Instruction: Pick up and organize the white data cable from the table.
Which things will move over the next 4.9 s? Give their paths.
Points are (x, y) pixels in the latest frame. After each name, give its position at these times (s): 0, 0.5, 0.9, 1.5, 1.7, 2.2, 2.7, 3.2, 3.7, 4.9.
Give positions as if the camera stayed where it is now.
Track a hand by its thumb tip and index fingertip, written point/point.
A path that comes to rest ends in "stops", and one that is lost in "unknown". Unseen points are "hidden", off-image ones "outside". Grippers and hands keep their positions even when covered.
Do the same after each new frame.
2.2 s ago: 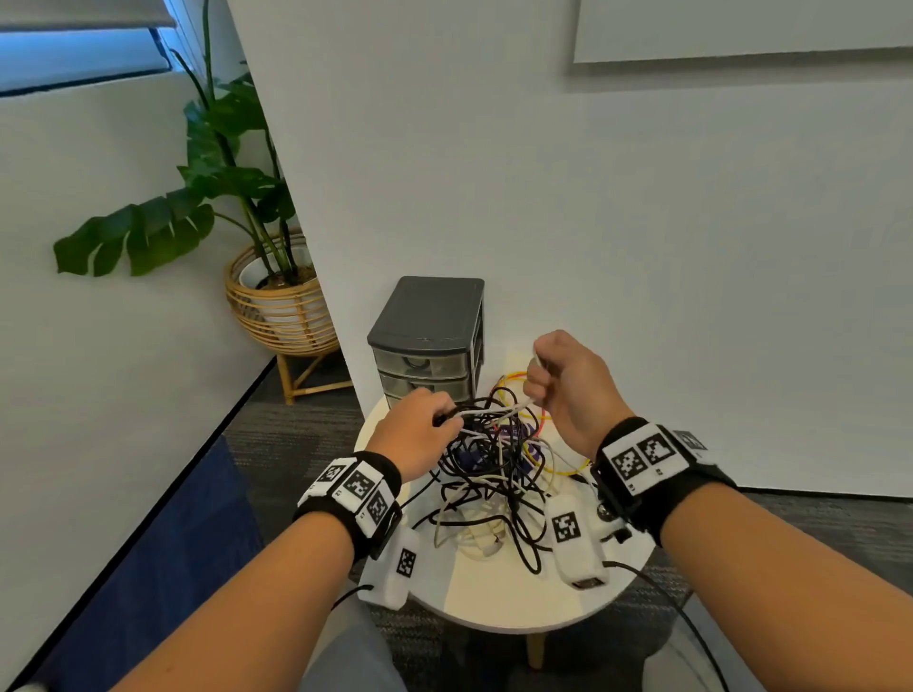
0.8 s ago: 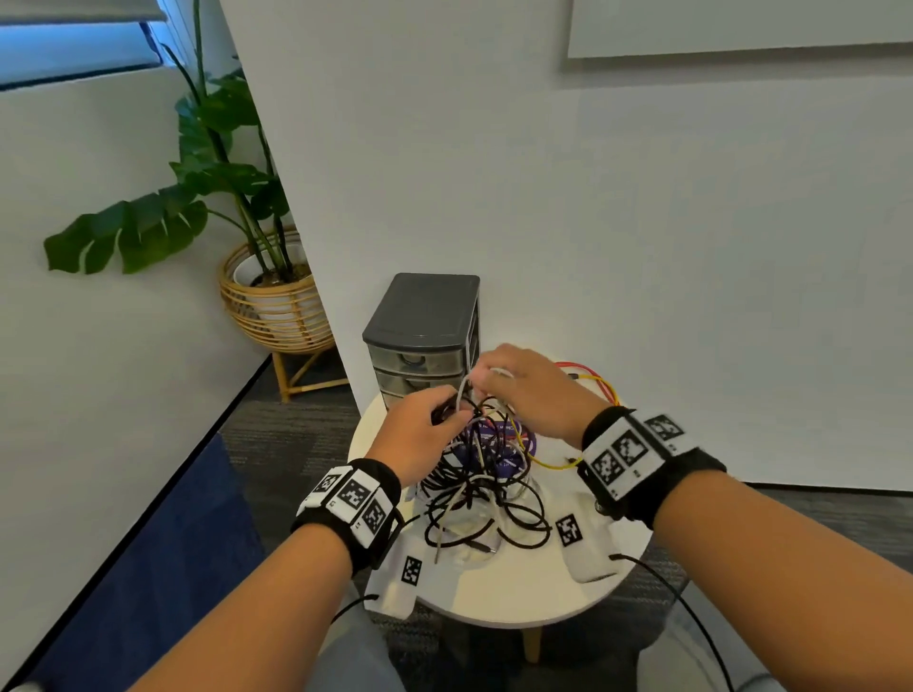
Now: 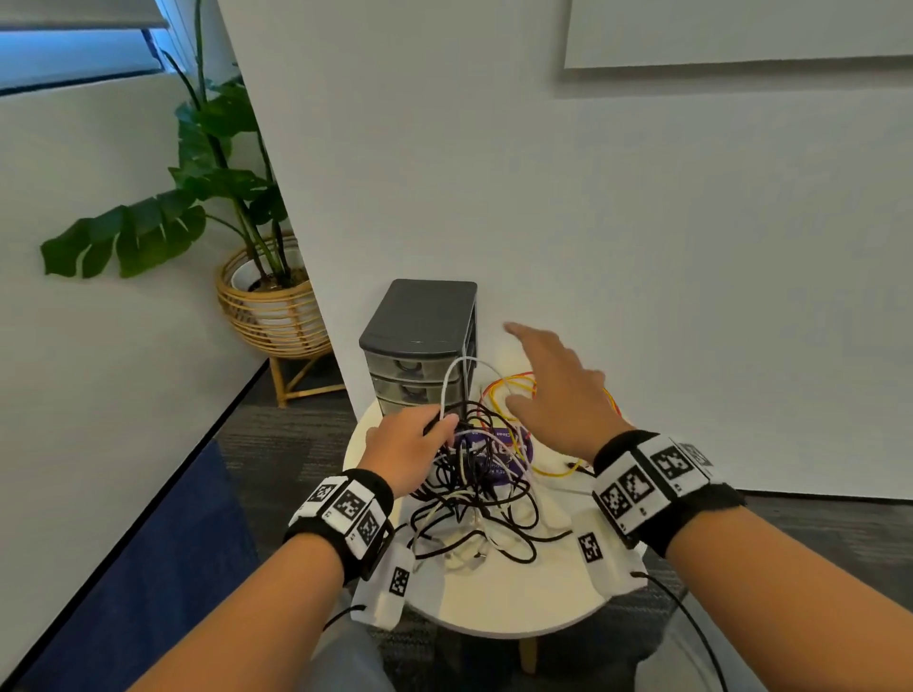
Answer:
white data cable: (451, 385) (445, 386) (457, 400) (479, 446) (478, 436) (484, 406) (482, 436) (480, 401) (479, 402) (474, 490)
tangled black data cable: (474, 478) (475, 484) (476, 486) (472, 497) (475, 496) (487, 509) (482, 500) (476, 496) (476, 499) (477, 507)
left hand: (452, 412)/(450, 444) (453, 431)/(445, 443) (448, 429)/(446, 439) (464, 450)/(463, 412) (456, 438)/(452, 416) (492, 458)/(472, 412) (453, 439)/(466, 439) (462, 443)/(473, 436) (455, 439)/(476, 434) (486, 472)/(475, 430)
right hand: (510, 395)/(503, 324) (461, 350)/(472, 370) (505, 397)/(509, 420) (479, 450)/(495, 459) (484, 427)/(502, 442) (470, 412)/(486, 429) (485, 443)/(502, 459) (512, 366)/(518, 397) (494, 368)/(506, 397) (522, 381)/(513, 356)

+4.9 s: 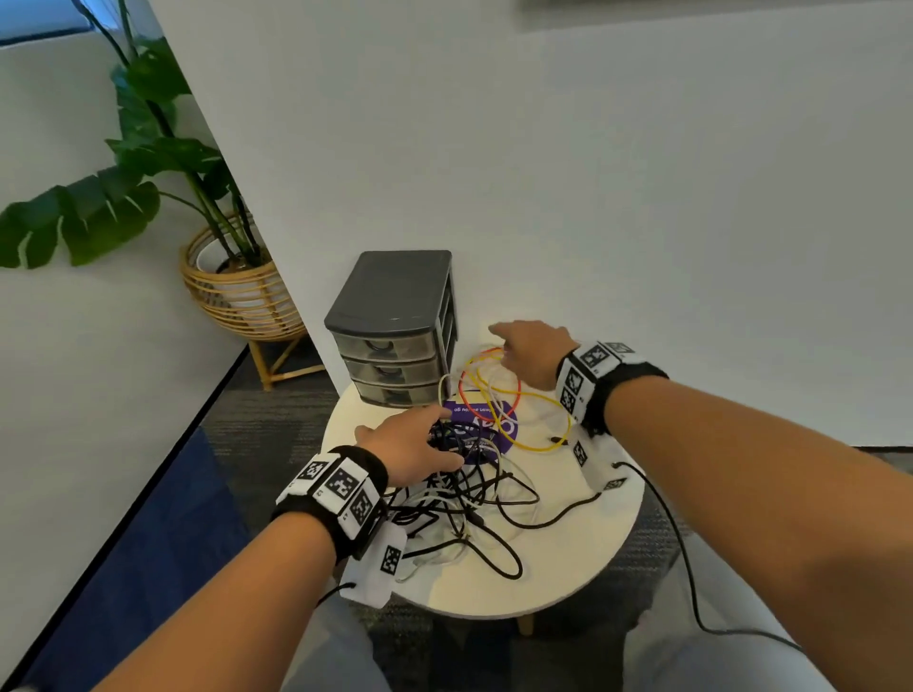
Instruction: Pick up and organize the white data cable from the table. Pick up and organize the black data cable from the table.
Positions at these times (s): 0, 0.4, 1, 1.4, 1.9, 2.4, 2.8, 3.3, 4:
white data cable: (448, 471) (448, 471) (431, 396) (408, 367) (410, 594) stops
tangled black data cable: (459, 488) (457, 483) (457, 482) (441, 474) (436, 479) (432, 469) (424, 466) (438, 460) (455, 459)
left hand: (466, 453)/(454, 409) (466, 425)/(466, 397) (442, 365)/(451, 354) (403, 385)/(413, 370) (409, 428)/(402, 405) (401, 417)/(412, 395) (434, 395)/(435, 379) (454, 332)/(452, 391) (466, 335)/(485, 324)
right hand: (503, 354)/(493, 327) (517, 353)/(494, 312) (473, 435)/(479, 427) (494, 432)/(498, 428) (487, 450)/(505, 447) (508, 345)/(497, 360) (487, 217)/(481, 242) (524, 336)/(516, 349) (445, 563)/(445, 547)

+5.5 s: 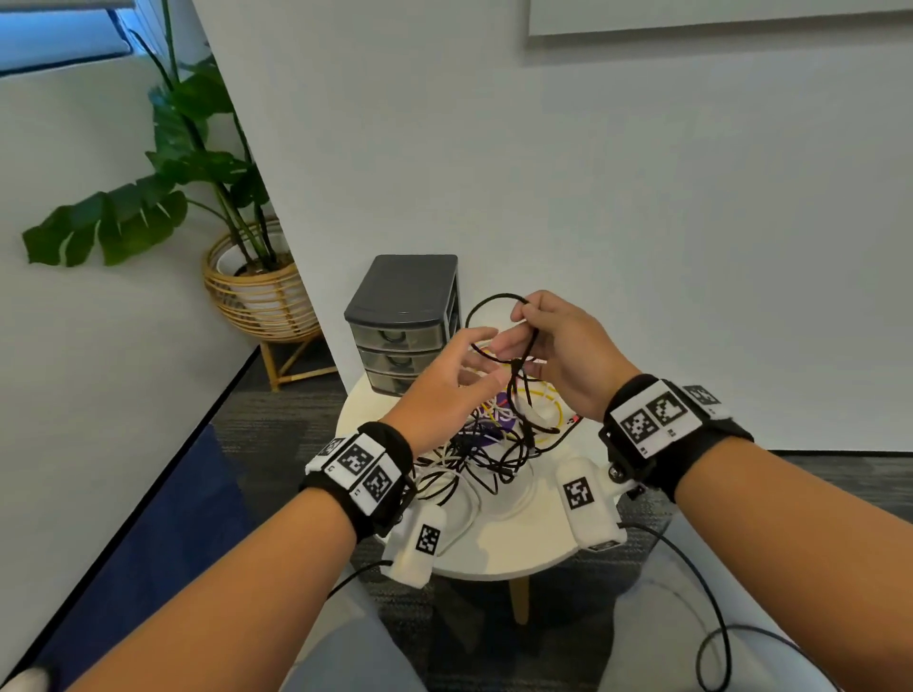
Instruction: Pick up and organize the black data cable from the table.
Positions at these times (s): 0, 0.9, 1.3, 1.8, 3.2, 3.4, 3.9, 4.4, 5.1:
tangled black data cable: (492, 421) (474, 424) (463, 432) (461, 433) (498, 406) (494, 399) (466, 439) (454, 441) (468, 435)
left hand: (505, 367)/(504, 331) (458, 334)/(478, 310) (472, 314)/(476, 305) (451, 334)/(474, 360) (491, 264)/(484, 233) (508, 344)/(518, 361) (408, 259)/(426, 255) (409, 269)/(428, 258) (367, 183)/(374, 168)
right hand: (529, 307)/(517, 318) (556, 325)/(540, 336) (502, 337)/(476, 287) (600, 287)/(596, 290) (487, 279)/(479, 317) (554, 177)/(534, 200) (564, 310)/(565, 316) (513, 389)/(504, 370) (530, 398)/(533, 419)

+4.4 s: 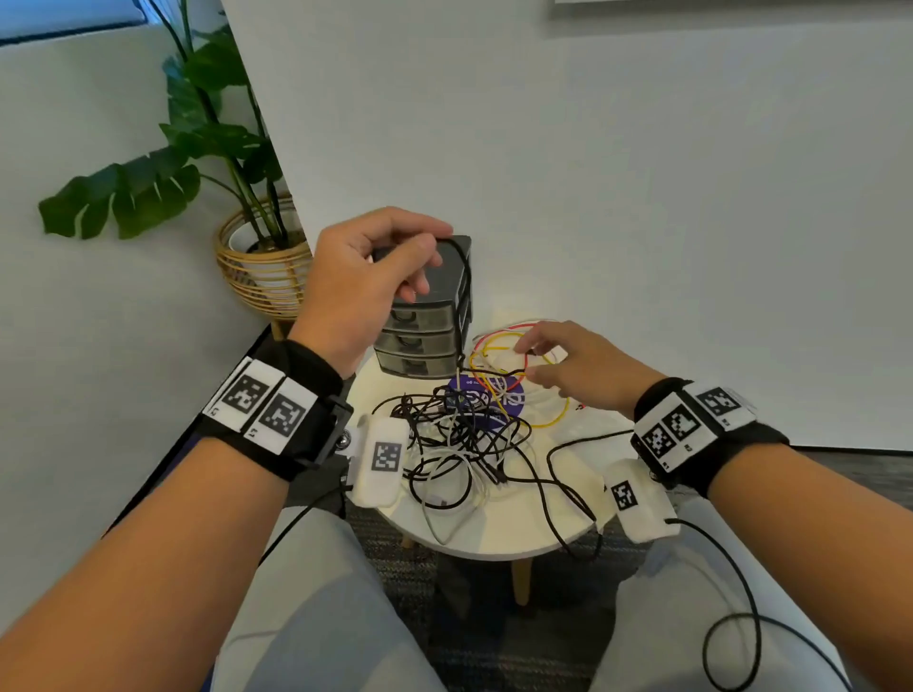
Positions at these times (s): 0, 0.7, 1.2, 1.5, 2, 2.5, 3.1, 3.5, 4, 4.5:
white data cable: (449, 482) (449, 482) (449, 482) (449, 482) (466, 447) (496, 401) (475, 425) (471, 442) stops
tangled black data cable: (464, 421) (477, 416) (476, 426) (464, 438) (480, 430) (490, 405) (486, 399) (491, 411) (474, 402) (466, 404)
left hand: (423, 245)/(442, 233) (383, 152)/(390, 135) (441, 335)/(468, 337) (448, 375)/(467, 383) (489, 399)/(485, 396) (484, 390)/(472, 409) (466, 342)/(463, 369) (477, 356)/(465, 378) (449, 358)/(454, 366) (454, 321)/(464, 318)
right hand: (524, 372)/(515, 352) (541, 382)/(542, 404) (534, 359)/(526, 372) (487, 417)/(489, 420) (494, 404)/(502, 403) (511, 308)/(516, 314) (534, 319)/(533, 288) (471, 331)/(487, 345) (570, 200)/(559, 213) (535, 199)/(517, 221)

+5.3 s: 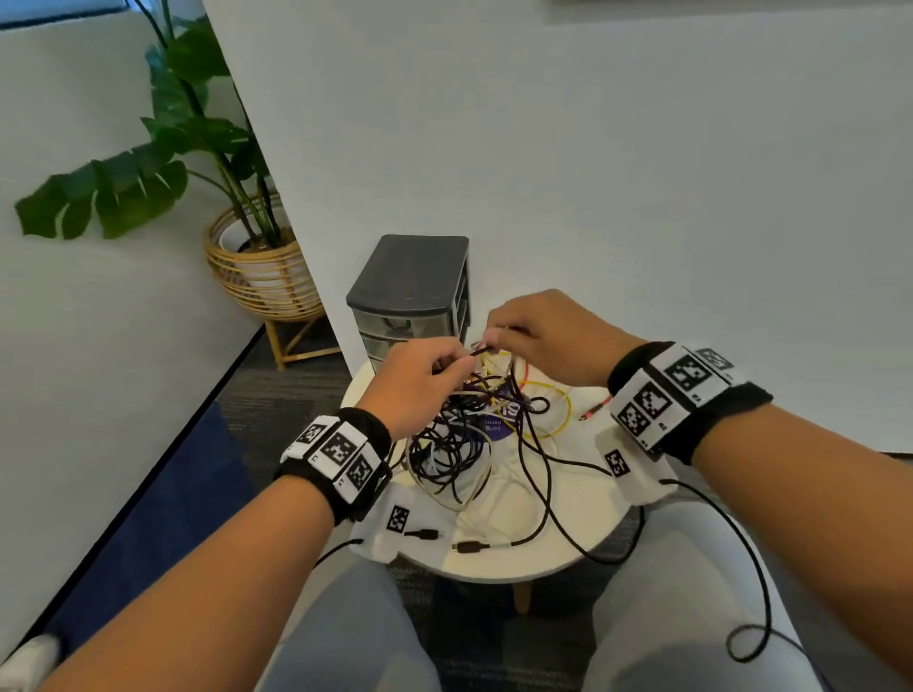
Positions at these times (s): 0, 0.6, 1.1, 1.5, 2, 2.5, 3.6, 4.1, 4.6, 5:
white data cable: (474, 478) (474, 478) (474, 478) (474, 478) (441, 456) (443, 462) (457, 472) (459, 476) (455, 491) (463, 505)
tangled black data cable: (464, 435) (466, 432) (471, 430) (464, 425) (461, 424) (458, 429) (452, 417) (450, 415) (449, 421) (444, 422)
left hand: (474, 357)/(471, 379) (476, 368)/(470, 386) (476, 338)/(475, 355) (471, 335)/(463, 354) (481, 346)/(469, 370) (467, 337)/(460, 361) (459, 345)/(453, 368) (463, 345)/(446, 369) (467, 352)/(468, 364) (453, 340)/(464, 347)
right hand: (484, 334)/(499, 352) (590, 185)/(579, 227) (489, 343)/(474, 342) (489, 273)/(492, 296) (611, 132)/(583, 151) (466, 334)/(464, 339) (535, 272)/(509, 213) (452, 263)/(463, 299) (574, 112)/(537, 149) (517, 307)/(528, 339)

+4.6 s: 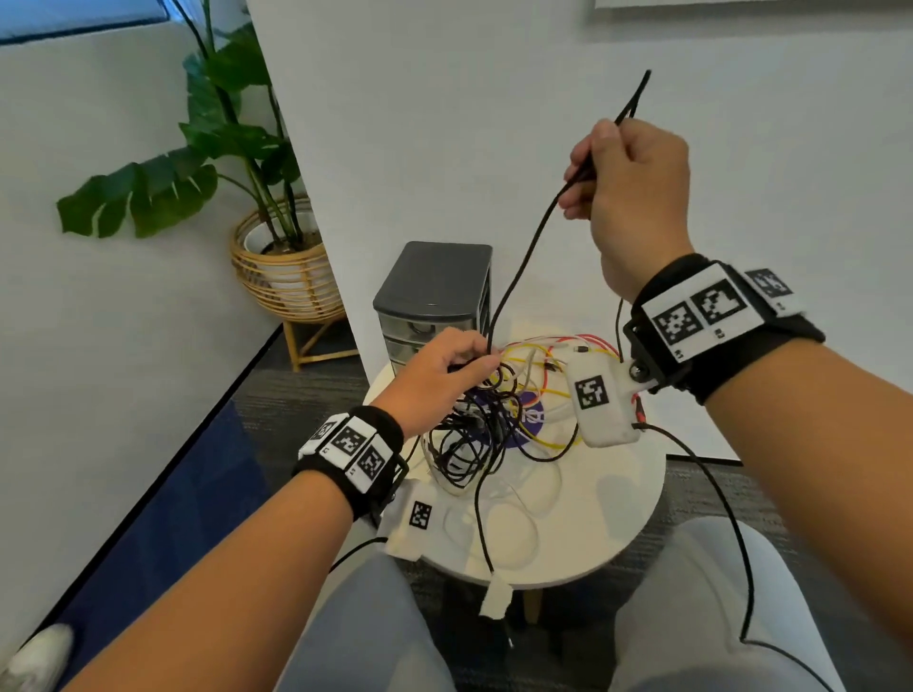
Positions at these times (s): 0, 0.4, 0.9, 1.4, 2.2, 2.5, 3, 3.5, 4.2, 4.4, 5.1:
white data cable: (492, 492) (499, 506) (496, 505) (506, 483) (502, 485) (502, 461) (506, 479) (507, 483) (496, 485) (480, 477) (494, 496)
tangled black data cable: (478, 425) (470, 427) (463, 427) (462, 431) (458, 428) (460, 429) (461, 429) (463, 428) (460, 433) (452, 433) (464, 424)
left hand: (495, 358)/(496, 370) (482, 346)/(491, 353) (458, 346)/(469, 366) (477, 324)/(485, 373) (458, 333)/(489, 338) (461, 327)/(493, 344) (435, 322)/(462, 351) (427, 321)/(457, 342) (430, 331)/(468, 355) (430, 344)/(471, 359) (459, 352)/(481, 352)
right hand: (612, 129)/(575, 164) (545, 316)/(554, 347) (535, 362)/(524, 377) (518, 336)/(518, 348) (524, 400)/(535, 409) (517, 328)/(517, 343) (540, 412)/(545, 418) (625, 325)/(642, 333) (552, 407)/(566, 426) (532, 436)/(542, 449) (501, 330)/(497, 339)

